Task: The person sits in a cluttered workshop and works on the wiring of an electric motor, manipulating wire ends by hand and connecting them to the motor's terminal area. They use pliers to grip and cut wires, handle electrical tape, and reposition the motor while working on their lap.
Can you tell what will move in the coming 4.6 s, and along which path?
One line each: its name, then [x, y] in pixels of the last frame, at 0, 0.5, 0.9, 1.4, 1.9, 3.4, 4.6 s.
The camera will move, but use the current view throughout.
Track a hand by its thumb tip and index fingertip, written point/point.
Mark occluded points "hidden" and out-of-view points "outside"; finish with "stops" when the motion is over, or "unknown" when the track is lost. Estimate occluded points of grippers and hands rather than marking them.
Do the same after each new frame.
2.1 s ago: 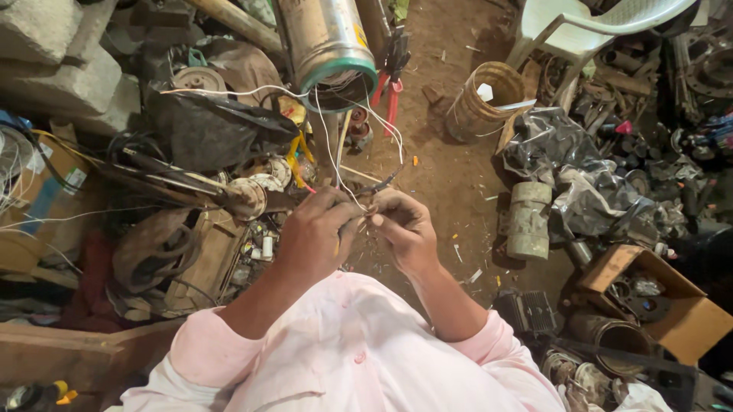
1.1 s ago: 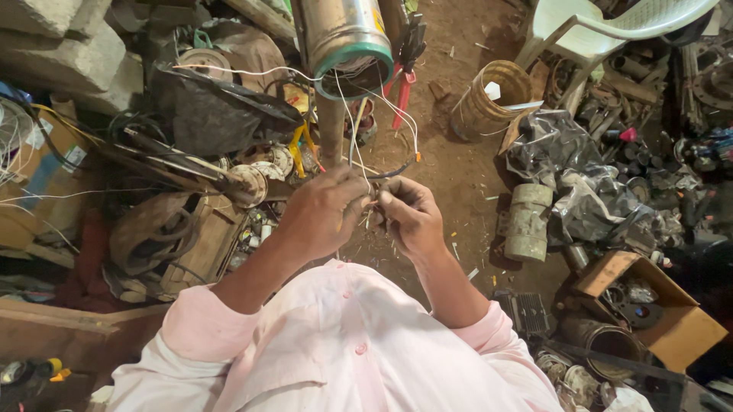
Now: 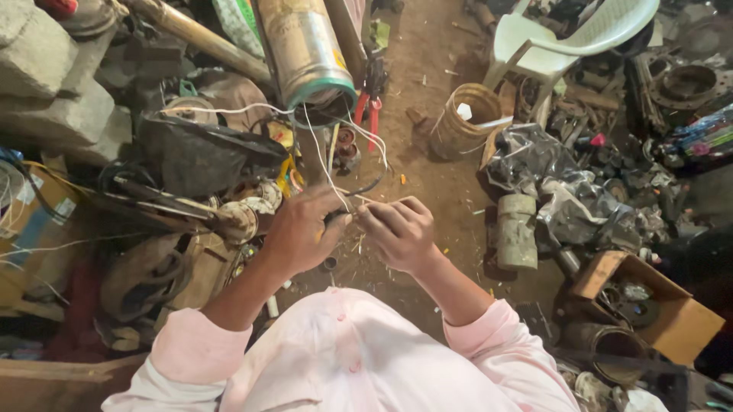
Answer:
right hand: [363, 225]/[361, 211] [361, 211]/[359, 212] [373, 209]/[379, 192] [362, 209]/[357, 215] [355, 220]/[356, 207] [361, 210]/[361, 210] [358, 205]/[352, 211]

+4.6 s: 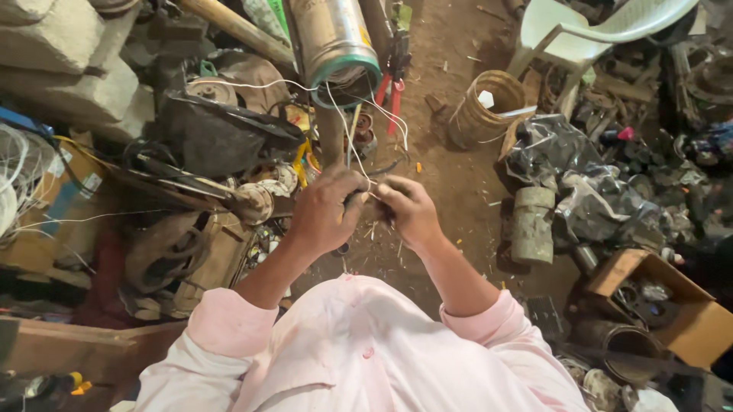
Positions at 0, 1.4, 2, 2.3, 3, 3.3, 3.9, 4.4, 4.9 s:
red-handled pliers: [395, 80] [395, 80] [395, 80] [386, 106] [467, 144] [502, 160] [423, 219] [413, 243] [416, 241]
white motor lead wire: [349, 137] [344, 137] [361, 140] [358, 136] [341, 150] [341, 145] stops
left hand: [362, 195]/[363, 187] [361, 197]/[365, 187] [367, 186]/[368, 171] [374, 184]/[368, 173] [361, 196]/[359, 190] [361, 197]/[360, 191] [362, 198]/[362, 194] [367, 201]/[365, 195] [366, 203]/[366, 196]
right hand: [376, 186]/[370, 192] [374, 195]/[376, 191] [421, 130]/[423, 123] [363, 109]/[367, 86] unknown

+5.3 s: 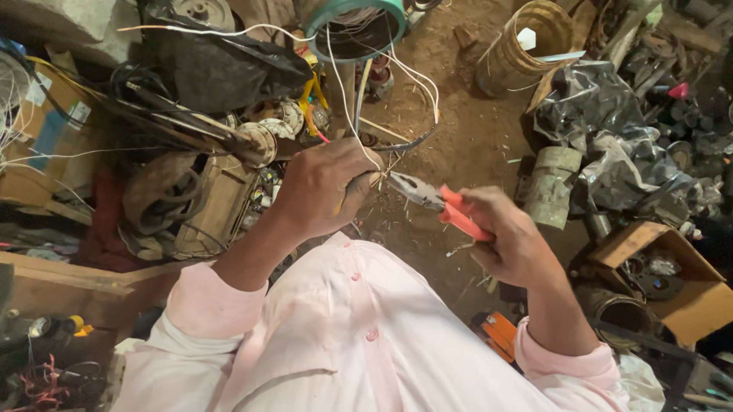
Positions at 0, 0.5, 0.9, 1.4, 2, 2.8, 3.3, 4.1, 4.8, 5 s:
red-handled pliers: [441, 203] [440, 205] [442, 201] [442, 187] [438, 226] [450, 194] [427, 227] [441, 202] [410, 185] [408, 180]
white motor lead wire: [345, 103] [347, 103] [330, 102] [339, 101] [341, 104] [337, 103] [348, 105] [328, 104] stops
cable with red, yellow and blue leads: [346, 142] [348, 142] [348, 141] [349, 141] [356, 138] [353, 139] [359, 136] stops
left hand: [372, 178]/[374, 169] [372, 175]/[374, 168] [375, 169]/[378, 163] [376, 169]/[376, 163] [381, 171]/[382, 163] [381, 171]/[385, 166] [383, 173]/[384, 166] [389, 163]/[393, 155] stops
right hand: [473, 246]/[460, 200] [469, 253]/[457, 200] [465, 248]/[447, 217] [470, 208]/[458, 185] [464, 267]/[442, 243] [477, 220]/[468, 198] [456, 268]/[428, 241] [432, 255]/[424, 210] [403, 229]/[398, 185] [393, 211]/[398, 180]

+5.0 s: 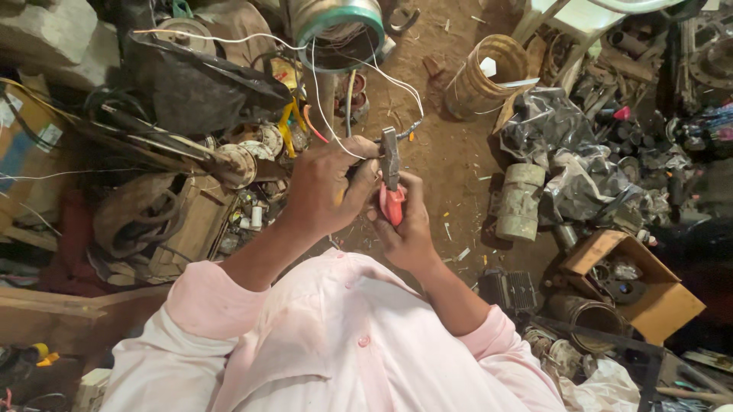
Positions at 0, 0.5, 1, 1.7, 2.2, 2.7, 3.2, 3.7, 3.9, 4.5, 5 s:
red-handled pliers: [391, 185] [451, 187] [434, 189] [421, 219] [424, 12] [391, 61] stops
white motor lead wire: [320, 105] [320, 112] [331, 110] [338, 107] [320, 115] [315, 113] [330, 100] [359, 68] [361, 76] hidden hidden
cable with red, yellow and blue leads: [345, 135] [346, 134] [347, 137] [343, 142] [338, 138] [333, 140] [321, 135] [325, 131] [327, 123] hidden hidden
left hand: [375, 165]/[380, 154] [371, 173]/[373, 165] [365, 172]/[365, 165] [360, 179]/[362, 168] [355, 173]/[354, 159] [350, 170]/[344, 160] [338, 171]/[340, 158] [340, 153]/[336, 145] [349, 160]/[347, 139] [389, 132]/[394, 100] [60, 297]/[35, 294]
right hand: [378, 215]/[382, 185] [441, 241]/[430, 203] [454, 205]/[448, 189] [450, 245]/[434, 215] [404, 39]/[407, 23] [409, 80]/[423, 50] [375, 158]/[368, 137] [373, 143]/[358, 140] [376, 153]/[363, 141] [411, 132]/[412, 121] [391, 177]/[400, 161]

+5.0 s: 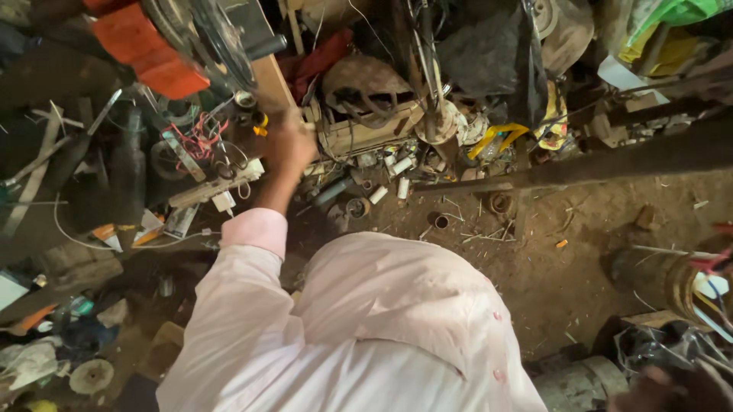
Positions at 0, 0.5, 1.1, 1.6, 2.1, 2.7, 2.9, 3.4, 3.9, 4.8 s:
tape roll with yellow backing: [258, 121] [287, 120] [486, 263] [540, 345] [578, 331] [559, 340] [567, 314] [505, 295] [562, 323] [602, 348]
strip of black tape: hidden hidden hidden hidden hidden hidden [589, 328] [574, 319] [592, 335] hidden
left hand: [317, 117]/[309, 100] [297, 123]/[293, 117] [478, 269]/[482, 249] [537, 338]/[529, 325] [559, 338]/[552, 332] [551, 345]/[553, 339] [533, 320]/[531, 313] [500, 300]/[505, 283] [553, 335]/[560, 321] [583, 356]/[589, 344]
right hand: [639, 336]/[665, 336] [502, 275]/[517, 266] [484, 286]/[499, 273] [542, 361]/[554, 356] [576, 363]/[598, 357] [567, 349]/[567, 347] [600, 326]/[595, 320] [595, 322]/[592, 326] [618, 343]/[612, 341] [592, 363]/[607, 342]

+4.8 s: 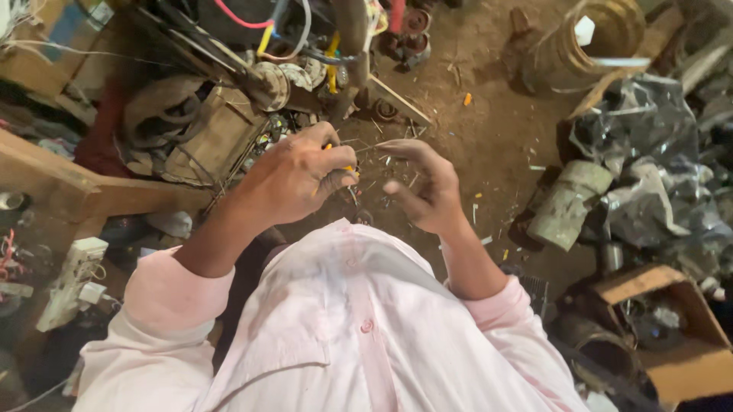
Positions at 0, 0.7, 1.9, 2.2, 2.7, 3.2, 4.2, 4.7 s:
tape roll with yellow backing: [341, 164] [241, 155] [36, 202] stops
strip of black tape: hidden [279, 159] [235, 170] [200, 182] [314, 170] [303, 149] [313, 108] [342, 104]
white motor lead wire: [305, 29] [305, 29] [305, 29] [305, 29] [305, 29] [305, 29] [336, 13] [330, 6]
cable with red, yellow and blue leads: [271, 24] [271, 24] [271, 24] [271, 24] [271, 24] [271, 24] [297, 38] [300, 68]
left hand: [354, 183]/[349, 168] [254, 145]/[255, 152] [76, 177]/[54, 166] [174, 193]/[186, 180] unknown
right hand: [388, 181]/[391, 153] [275, 165]/[279, 164] [228, 170]/[242, 170] [212, 188]/[227, 187] [297, 177]/[308, 170] [295, 146]/[298, 143] [290, 130]/[289, 117] [353, 107]/[359, 106]

